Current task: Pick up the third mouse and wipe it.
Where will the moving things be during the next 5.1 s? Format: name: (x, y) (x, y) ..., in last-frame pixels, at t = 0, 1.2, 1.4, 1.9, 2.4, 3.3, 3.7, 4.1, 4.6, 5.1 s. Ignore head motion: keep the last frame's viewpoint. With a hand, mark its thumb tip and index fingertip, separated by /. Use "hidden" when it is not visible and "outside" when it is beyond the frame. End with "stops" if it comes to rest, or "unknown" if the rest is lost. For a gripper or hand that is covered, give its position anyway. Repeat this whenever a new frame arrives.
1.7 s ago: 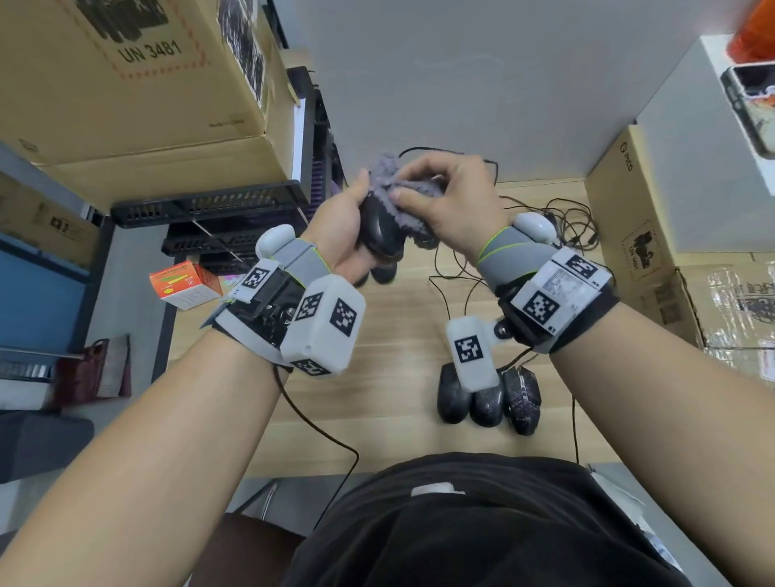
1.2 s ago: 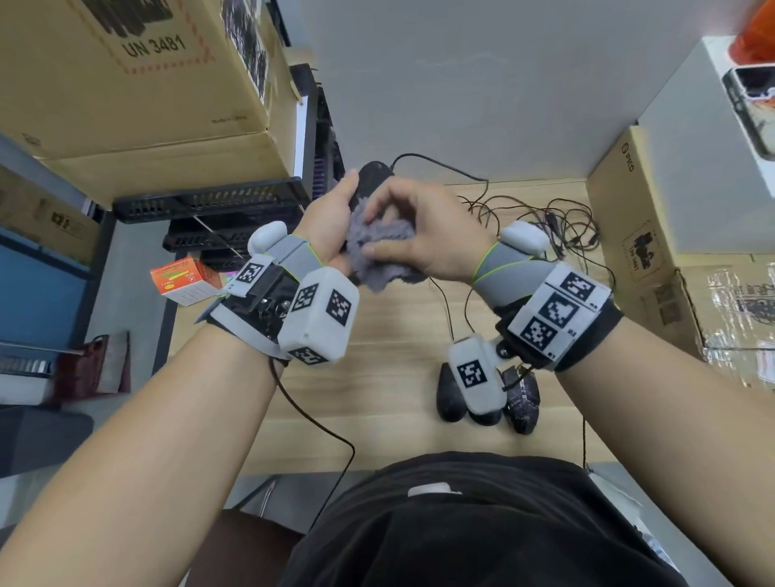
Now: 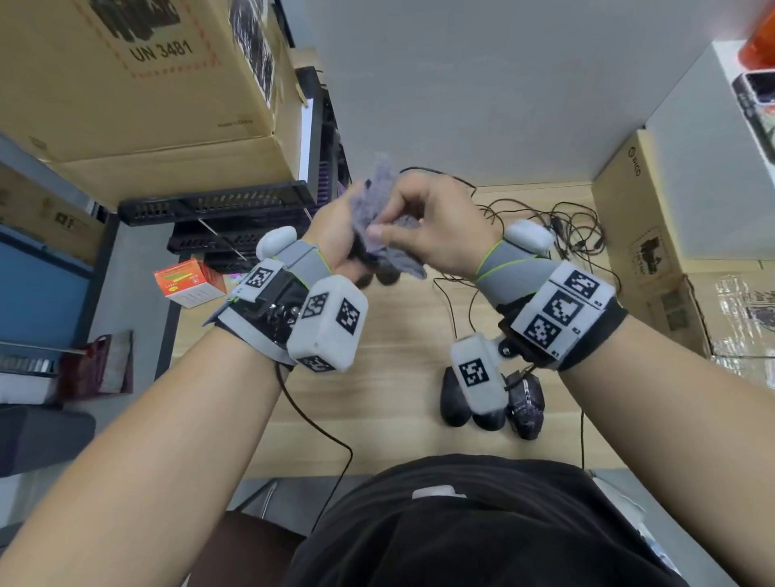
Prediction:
black wired mouse: (369, 236) (392, 205) (381, 195) (389, 211) (387, 210) (400, 219) (397, 224) (386, 207) (362, 221) (412, 225)
gray cleaning cloth: (381, 220) (420, 197) (392, 246) (424, 200) (426, 192) (445, 206) (446, 224) (461, 262) (472, 261) (449, 259)
left hand: (373, 184)/(392, 209) (373, 171)/(411, 194) (367, 145)/(392, 200) (381, 163)/(404, 202) (373, 175)/(397, 208) (395, 178)/(415, 215) (389, 181)/(408, 212) (410, 185)/(398, 201) (380, 194)/(370, 210) (409, 240)/(400, 229)
right hand: (367, 234)/(384, 225) (406, 192)/(422, 186) (379, 245)/(393, 229) (407, 198)/(429, 184) (408, 181)/(437, 171) (423, 160)/(455, 169) (423, 194)/(451, 195) (431, 230)/(435, 228) (454, 222)/(462, 239) (413, 238)/(423, 230)

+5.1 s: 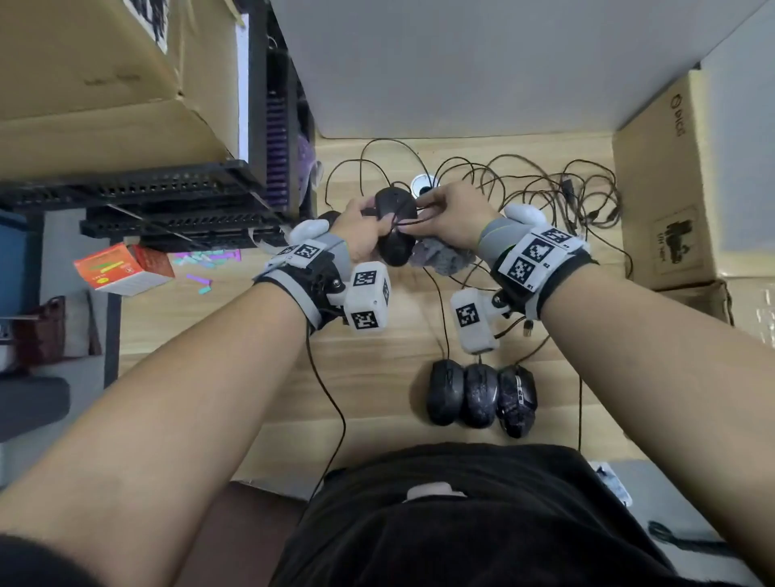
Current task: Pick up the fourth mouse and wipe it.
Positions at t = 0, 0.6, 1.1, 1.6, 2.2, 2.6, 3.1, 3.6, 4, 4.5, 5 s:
black wired mouse: (395, 224) (402, 229) (395, 218) (395, 222) (395, 222) (395, 222) (395, 222) (399, 245) stops
gray cleaning cloth: (441, 254) (430, 265) (425, 253) (391, 224) (386, 229) (424, 189) (399, 214) (407, 221) (345, 235) (395, 264) (412, 260)
left hand: (392, 223)/(380, 205) (373, 249)/(372, 229) (368, 245)/(363, 233) (370, 244)/(382, 227) (382, 248)/(375, 225) (404, 279)/(409, 249) (401, 280)/(401, 259) (382, 283)/(381, 279) (322, 283)/(324, 241) (342, 281)/(343, 255) (387, 289)/(388, 251)
right hand: (396, 229)/(409, 213) (394, 238)/(420, 240) (396, 222)/(415, 222) (389, 225)/(393, 211) (395, 241)/(385, 231) (424, 192)/(427, 180) (405, 228)/(399, 215) (408, 230)/(408, 222) (351, 242)/(351, 232) (396, 253)/(404, 257) (418, 245)/(417, 242)

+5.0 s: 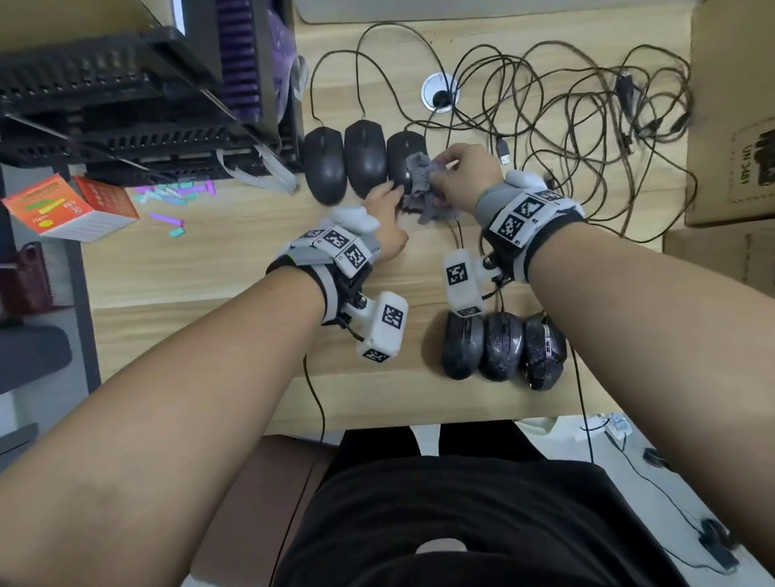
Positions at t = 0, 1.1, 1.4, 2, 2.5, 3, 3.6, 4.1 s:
black wired mouse: (463, 344) (466, 340) (454, 338) (457, 310) (466, 354) (492, 311) (524, 277) (509, 262)
gray cleaning cloth: (425, 190) (509, 260) (524, 269) (510, 315) (540, 337) (592, 337) (646, 301) (637, 322)
left hand: (395, 228)/(394, 179) (488, 367)/(453, 314) (475, 373)/(442, 319) (505, 370)/(437, 269) (417, 293)/(519, 322) (439, 251)/(520, 240) (457, 198)/(567, 229) (445, 164)/(568, 226)
right hand: (433, 170)/(432, 166) (505, 263)/(511, 254) (518, 273)/(523, 265) (502, 310)/(497, 326) (529, 325)/(518, 360) (587, 333)/(591, 340) (615, 275)/(680, 285) (596, 326)/(674, 342)

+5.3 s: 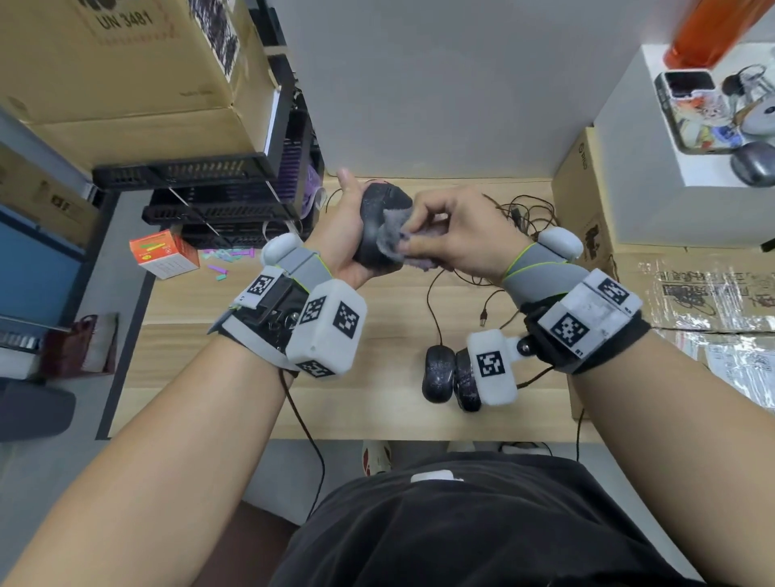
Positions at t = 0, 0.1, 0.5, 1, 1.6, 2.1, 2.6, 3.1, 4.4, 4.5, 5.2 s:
black wired mouse: (380, 225) (383, 229) (401, 241) (399, 245) (379, 228) (398, 251) (402, 252) (405, 253) (387, 236) (383, 238) (382, 246)
gray cleaning cloth: (400, 235) (422, 220) (434, 214) (405, 205) (386, 250) (401, 218) (401, 208) (406, 202) (434, 215) (437, 215) (404, 215)
left hand: (343, 168)/(398, 202) (347, 166)/(407, 205) (369, 175)/(421, 210) (336, 157)/(426, 205) (350, 161)/(400, 198) (340, 156)/(421, 200) (344, 166)/(419, 207) (362, 164)/(439, 214) (403, 179)/(409, 212) (398, 195)/(409, 219) (369, 192)/(402, 215)
right hand: (400, 246)/(415, 236) (416, 212)/(434, 209) (423, 198)/(435, 195) (402, 200)/(398, 195) (386, 282)/(377, 271) (395, 215)/(393, 208) (395, 201)/(398, 197) (395, 202)/(405, 199) (430, 212)/(440, 210) (434, 202)/(447, 202) (391, 217)/(402, 212)

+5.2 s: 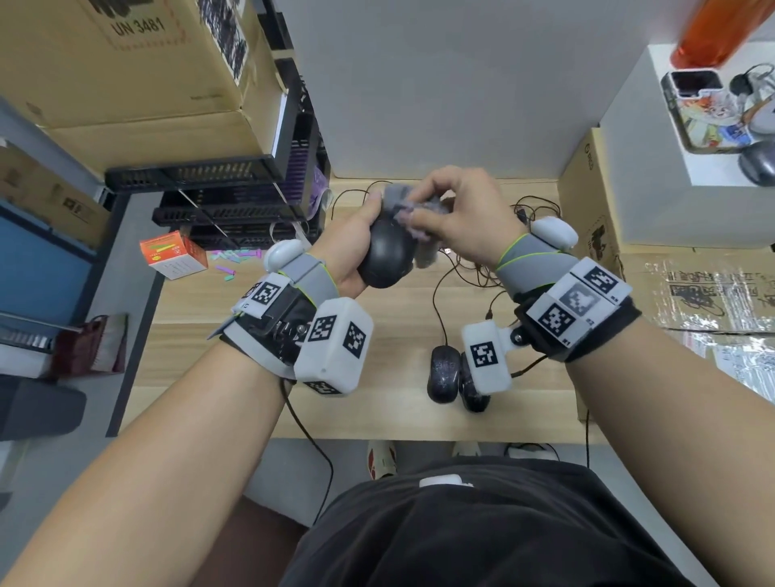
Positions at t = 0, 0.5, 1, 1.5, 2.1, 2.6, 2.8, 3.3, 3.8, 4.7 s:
black wired mouse: (387, 246) (385, 233) (401, 244) (393, 251) (381, 226) (382, 241) (383, 240) (389, 243) (396, 254) (397, 249)
gray cleaning cloth: (409, 215) (430, 232) (430, 210) (403, 218) (388, 264) (411, 242) (430, 205) (394, 209) (408, 200) (413, 198)
left hand: (374, 193)/(407, 216) (367, 192)/(389, 205) (373, 185)/(420, 223) (363, 180)/(427, 226) (366, 174)/(396, 215) (372, 172)/(403, 214) (368, 167)/(413, 212) (367, 169)/(425, 202) (355, 160)/(437, 218) (371, 154)/(436, 215)
right hand: (396, 217)/(407, 212) (417, 243)/(428, 234) (416, 207)/(431, 195) (398, 230)/(404, 205) (389, 275)/(387, 257) (411, 249)/(414, 235) (421, 210)/(436, 197) (391, 211)/(404, 203) (401, 207)/(409, 194) (401, 198)/(417, 186)

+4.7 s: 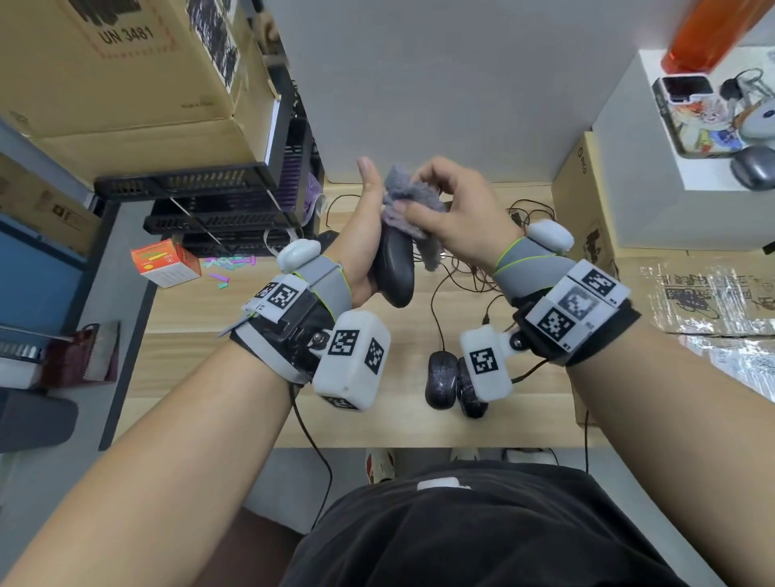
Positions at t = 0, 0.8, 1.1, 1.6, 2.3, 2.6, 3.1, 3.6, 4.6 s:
black wired mouse: (394, 259) (376, 241) (390, 229) (394, 245) (394, 246) (398, 231) (407, 231) (394, 241) hidden
gray cleaning cloth: (409, 207) (415, 308) (440, 236) (422, 223) (417, 220) (456, 197) (436, 196) (386, 221) (393, 236)
left hand: (366, 164)/(433, 224) (356, 169)/(388, 208) (389, 202)/(393, 207) (420, 276)/(423, 224) (423, 257)/(425, 227) (419, 258)/(418, 220) (435, 257)/(432, 218) (409, 263)/(399, 249) (414, 270)/(392, 256)
right hand: (397, 207)/(413, 195) (420, 307)/(413, 295) (434, 226)/(446, 218) (417, 226)/(415, 204) (419, 229)/(419, 213) (461, 198)/(460, 186) (438, 185)/(434, 173) (381, 232)/(372, 221) (382, 246)/(374, 239)

